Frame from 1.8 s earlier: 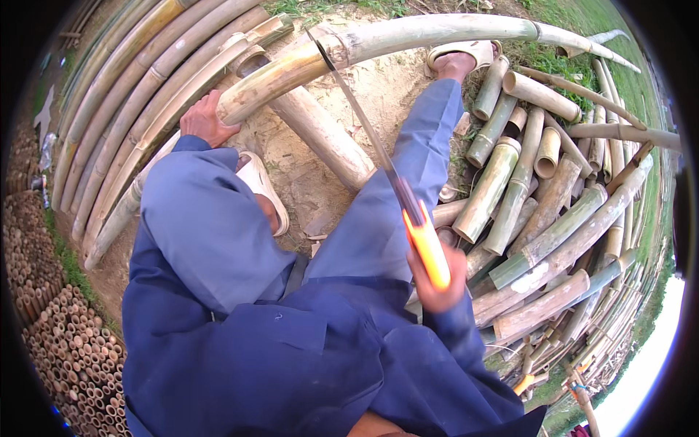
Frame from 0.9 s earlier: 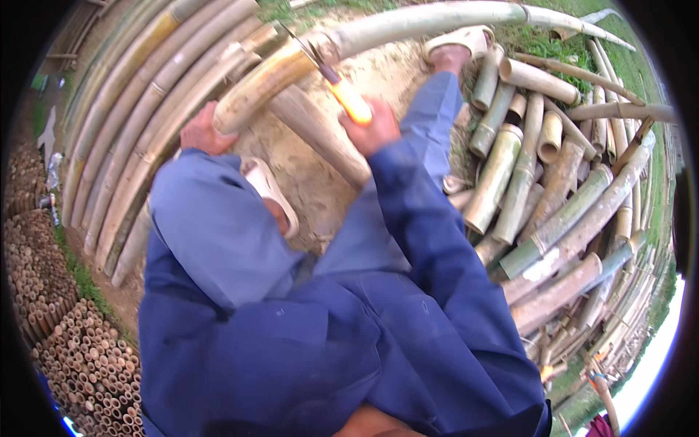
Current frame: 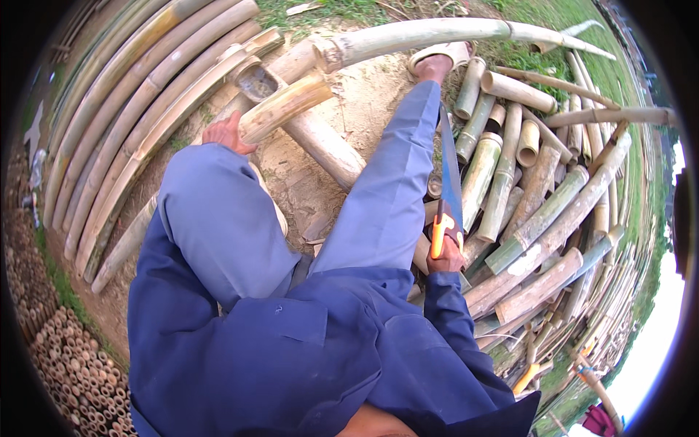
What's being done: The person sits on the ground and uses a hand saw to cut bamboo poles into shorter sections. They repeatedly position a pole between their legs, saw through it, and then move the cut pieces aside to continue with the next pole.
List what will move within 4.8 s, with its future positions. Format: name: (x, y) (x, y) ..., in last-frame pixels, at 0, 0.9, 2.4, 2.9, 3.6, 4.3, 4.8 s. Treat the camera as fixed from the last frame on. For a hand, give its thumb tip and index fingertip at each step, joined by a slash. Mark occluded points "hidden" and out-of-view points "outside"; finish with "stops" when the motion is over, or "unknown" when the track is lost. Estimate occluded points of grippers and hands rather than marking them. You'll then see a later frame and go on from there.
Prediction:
long bamboo pole: (459, 29) (459, 29) (459, 29) (459, 29) (518, 32) (451, 13) (326, 51)
green and tan bamboo section: (257, 123) (199, 212) hidden hidden hidden hidden hidden
left hand: (253, 147)/(238, 119) (167, 263)/(175, 275) (166, 216)/(165, 165) (253, 62)/(255, 48) (440, 48)/(425, 15) (279, 67)/(273, 33) (124, 212)/(114, 177)
right hand: (436, 241)/(440, 238) (367, 118)/(382, 100) (214, 21)/(207, 4) (377, 177)/(385, 160) (375, 166)/(377, 164) (368, 168)/(373, 166) (376, 175)/(377, 165)

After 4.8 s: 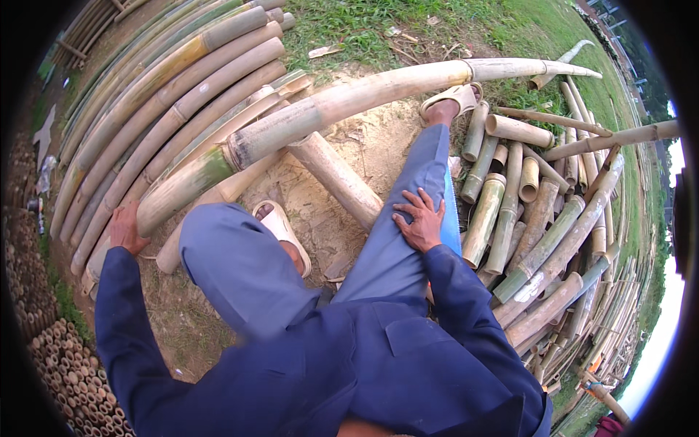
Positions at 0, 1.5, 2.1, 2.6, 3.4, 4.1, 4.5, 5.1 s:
long bamboo pole: (349, 98) (399, 130) (442, 112) (405, 93) (307, 131) (217, 187) stops
thin split bamboo strip: (213, 137) (269, 96) (210, 141) (210, 141) (210, 141) (152, 193) (146, 208) (152, 231)
left hand: (145, 239)/(137, 202) (268, 108)/(257, 109) (420, 143)/(405, 115) (335, 133)/(328, 100) (221, 202)/(213, 164) (146, 179)/(149, 205) (131, 200)/(139, 217) (157, 218)/(158, 220)
right hand: (396, 218)/(396, 209) (400, 206)/(410, 194) (398, 205)/(408, 197) (401, 209)/(409, 198) (356, 131)/(361, 120) (272, 103)/(271, 100) (283, 129)/(277, 124) (310, 149)/(302, 129)

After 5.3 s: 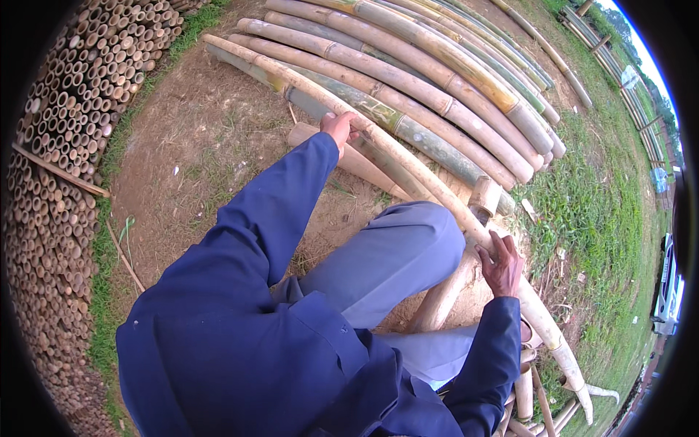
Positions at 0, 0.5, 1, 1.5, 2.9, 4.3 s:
hand saw with orange handle: (435, 384) (435, 384) (435, 384) (435, 384) (489, 315) (497, 296)
long bamboo pole: (470, 243) (470, 243) (470, 243) (498, 264) (493, 260) (492, 259)
thin split bamboo strip: (360, 122) (392, 149) (407, 160) (444, 188) (414, 163) (415, 158)
left hand: (354, 115)/(349, 115) (389, 155)/(388, 119) (428, 216)/(455, 192) (429, 206)/(456, 190) (425, 206)/(449, 181) (426, 208)/(446, 186)
right hand: (479, 252)/(493, 235) (470, 243)/(483, 230) (464, 237)/(480, 223) (429, 394)/(437, 394) (461, 348)/(466, 347) (466, 330)/(461, 335)

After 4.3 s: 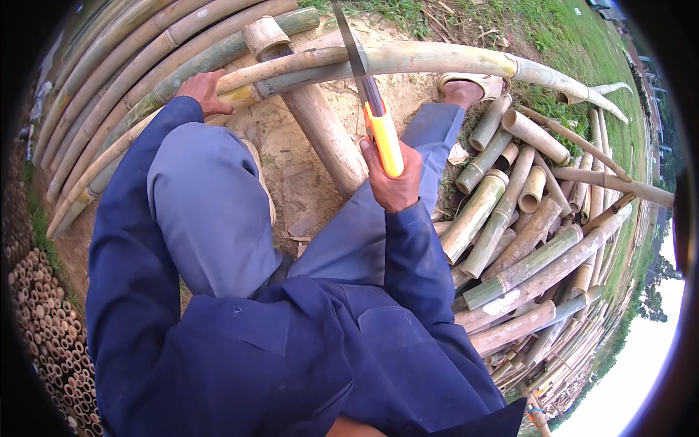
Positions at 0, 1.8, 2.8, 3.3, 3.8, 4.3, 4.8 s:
hand saw with orange handle: (368, 90) (382, 159) (387, 177) (390, 176) (390, 171) (387, 159) (386, 154)
thin split bamboo strip: (180, 102) (174, 80) stops
right hand: (369, 156)/(374, 163) (380, 197)/(384, 180) (391, 244)/(393, 230) (393, 241)/(395, 233) (394, 235)/(396, 228) (389, 220)/(392, 204) (388, 210)/(391, 201)

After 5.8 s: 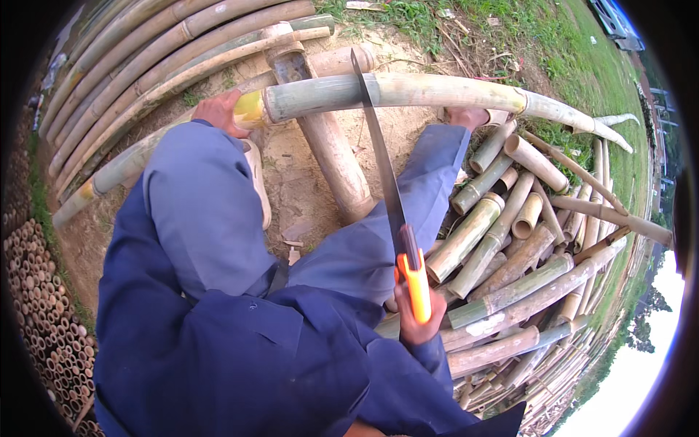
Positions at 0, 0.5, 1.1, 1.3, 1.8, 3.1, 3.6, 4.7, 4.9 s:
hand saw with orange handle: (395, 208) (395, 205) (389, 166) (388, 170) (389, 171) (378, 129) (383, 147) (388, 171) (372, 111)
long bamboo pole: (339, 93) (335, 93) (337, 91) (337, 88) (335, 92) (333, 81) stops
left hand: (246, 130)/(240, 96) (243, 128)/(239, 100) (245, 127)/(239, 95) (243, 126)/(240, 94) (246, 127)/(240, 94) (241, 117)/(240, 86) (241, 115)/(241, 83) (241, 126)/(240, 92) (242, 124)/(240, 90)
right hand: (396, 271)/(399, 259) (397, 261)/(401, 249) (389, 230)/(393, 222) (386, 237)/(389, 229) (386, 228)/(391, 216) (380, 198)/(383, 198) (381, 215)/(385, 209) (385, 219)/(389, 214) (366, 168)/(372, 174)

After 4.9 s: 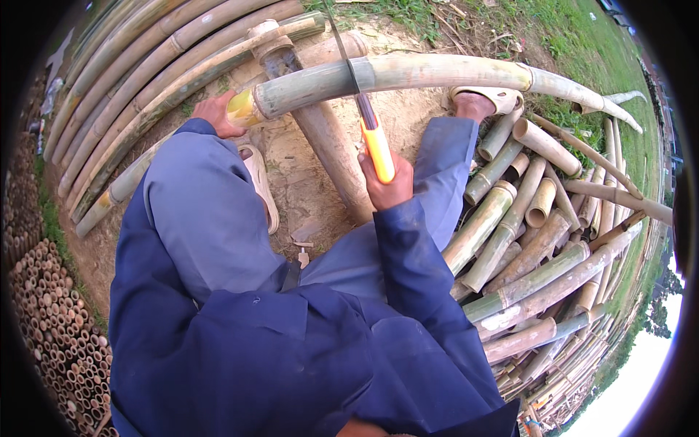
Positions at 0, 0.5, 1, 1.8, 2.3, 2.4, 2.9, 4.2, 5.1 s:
hand saw with orange handle: (365, 107) (372, 121) (372, 134) (488, 216) (458, 225) (449, 216) (435, 237) stops
long bamboo pole: (330, 80) (332, 79) (333, 77) (394, 71) (502, 77) stops
bamboo section with yellow patches: hidden hidden hidden hidden (238, 120) (236, 124) (155, 185) (109, 68) hidden
left hand: (241, 130)/(236, 97) (241, 131)/(237, 99) (240, 128)/(235, 96) (239, 127)/(235, 97) (242, 135)/(239, 102) (242, 136)/(238, 103) (217, 149)/(201, 127) (98, 79)/(117, 72) (216, 130)/(249, 117)
right hand: (367, 165)/(373, 171) (374, 179)/(380, 184) (374, 193)/(377, 191) (454, 269)/(463, 258) (424, 274)/(432, 264) (426, 258)/(436, 243) (266, 125)/(255, 104) (228, 28)/outside (390, 185)/(405, 164)

